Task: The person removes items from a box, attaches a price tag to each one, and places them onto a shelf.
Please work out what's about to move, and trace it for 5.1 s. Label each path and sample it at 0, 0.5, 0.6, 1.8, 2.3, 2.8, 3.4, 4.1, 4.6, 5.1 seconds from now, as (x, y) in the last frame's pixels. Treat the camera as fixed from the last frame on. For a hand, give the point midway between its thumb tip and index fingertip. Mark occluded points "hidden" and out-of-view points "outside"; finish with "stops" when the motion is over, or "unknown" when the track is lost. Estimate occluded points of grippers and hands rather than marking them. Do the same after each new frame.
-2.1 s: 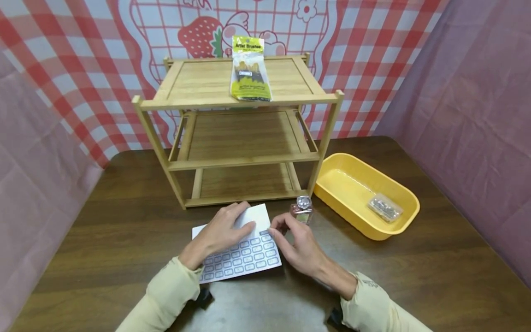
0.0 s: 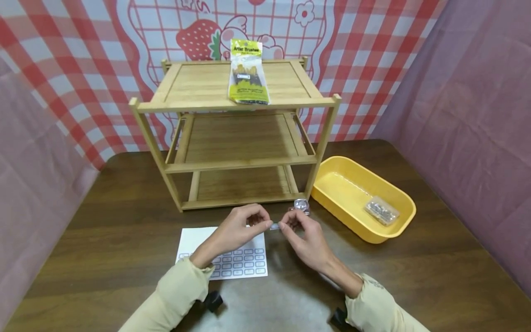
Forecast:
small blue-bordered price sticker: (275, 227) (277, 229) (279, 231) (294, 226) (298, 225) (299, 220) (300, 217) stops
left hand: (275, 224) (279, 226) (281, 226) (296, 224) (297, 224) (299, 222) (299, 218) stops
right hand: (286, 223) (289, 228) (290, 229) (307, 225) (310, 222) (310, 219) stops

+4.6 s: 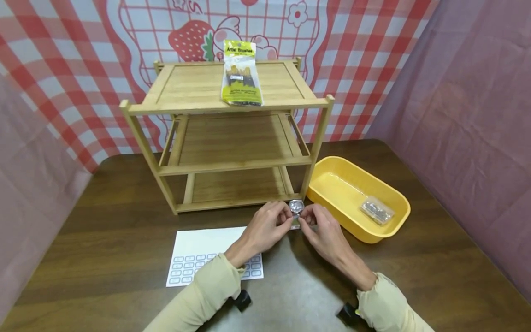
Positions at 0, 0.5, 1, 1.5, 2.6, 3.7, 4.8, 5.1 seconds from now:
small blue-bordered price sticker: (295, 217) (294, 217) (295, 216) (295, 216) (292, 212) (290, 197) (279, 186) (276, 184)
glass perfume bottle: (295, 216) (295, 216) (295, 216) (295, 215) (291, 216) (289, 200) (278, 190) (275, 188)
left hand: (295, 219) (294, 218) (291, 218) (293, 215) (291, 210) (211, 184) (156, 166) (161, 164)
right hand: (306, 218) (306, 218) (308, 217) (306, 214) (300, 218) (299, 203) (288, 192) (287, 190)

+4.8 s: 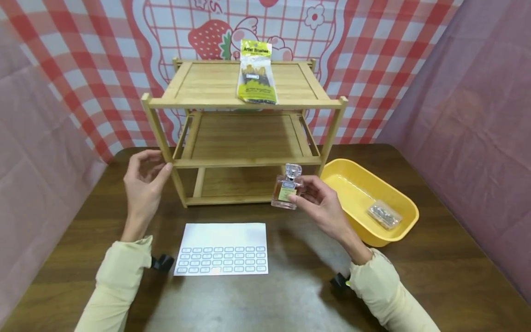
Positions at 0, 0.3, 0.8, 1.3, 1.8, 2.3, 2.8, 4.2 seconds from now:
small blue-bordered price sticker: (289, 184) (286, 183) (282, 176) (278, 160) (271, 146) (266, 134) (259, 133) (254, 135)
glass perfume bottle: (288, 188) (285, 186) (281, 179) (277, 163) (270, 149) (266, 138) (260, 136) (254, 137)
right hand: (297, 191) (296, 189) (291, 182) (287, 165) (281, 152) (276, 139) (268, 138) (262, 144)

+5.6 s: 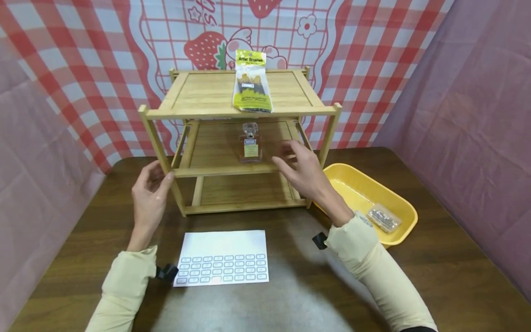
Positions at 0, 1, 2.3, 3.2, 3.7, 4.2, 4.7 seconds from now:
left hand: (174, 168) (175, 185) (252, 201) (292, 205) (308, 207) (322, 208) (331, 206)
right hand: (281, 153) (325, 182) (376, 195) (382, 200) (384, 203) (384, 209) (384, 214)

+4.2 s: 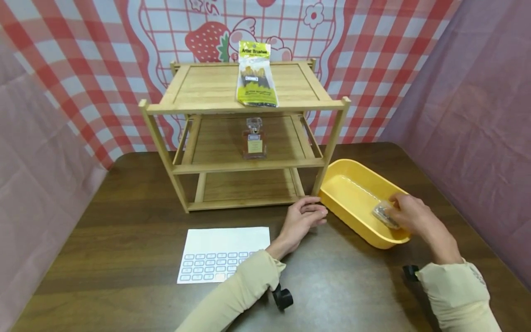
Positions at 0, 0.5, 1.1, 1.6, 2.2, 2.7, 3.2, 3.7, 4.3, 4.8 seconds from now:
small clear box of metal pins: (389, 216) (389, 216) (389, 216) (388, 215) (387, 214) (385, 215) (382, 213) (380, 204) (367, 197) (331, 213)
left hand: (327, 206) (337, 204) (337, 199) (339, 198) (339, 198) (339, 198) (339, 198) (338, 198) (330, 201) (297, 201)
right hand: (392, 207) (391, 212) (391, 213) (390, 211) (388, 212) (387, 207) (382, 203) (379, 195) (368, 189) (331, 204)

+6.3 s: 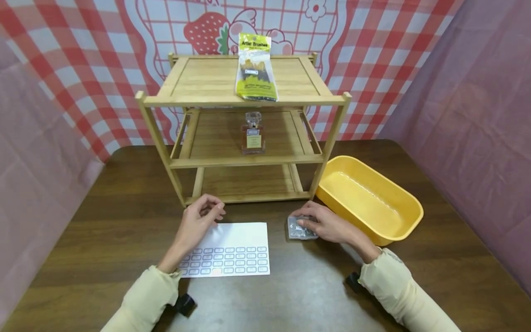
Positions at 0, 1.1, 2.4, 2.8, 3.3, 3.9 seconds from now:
white sheet of price labels: (224, 249) (224, 249) (225, 248) (228, 243) (231, 226) (241, 217)
left hand: (229, 205) (202, 215) (196, 227) (197, 224) (196, 203) (205, 205)
right hand: (300, 219) (276, 220) (264, 222) (265, 216) (274, 199) (286, 189)

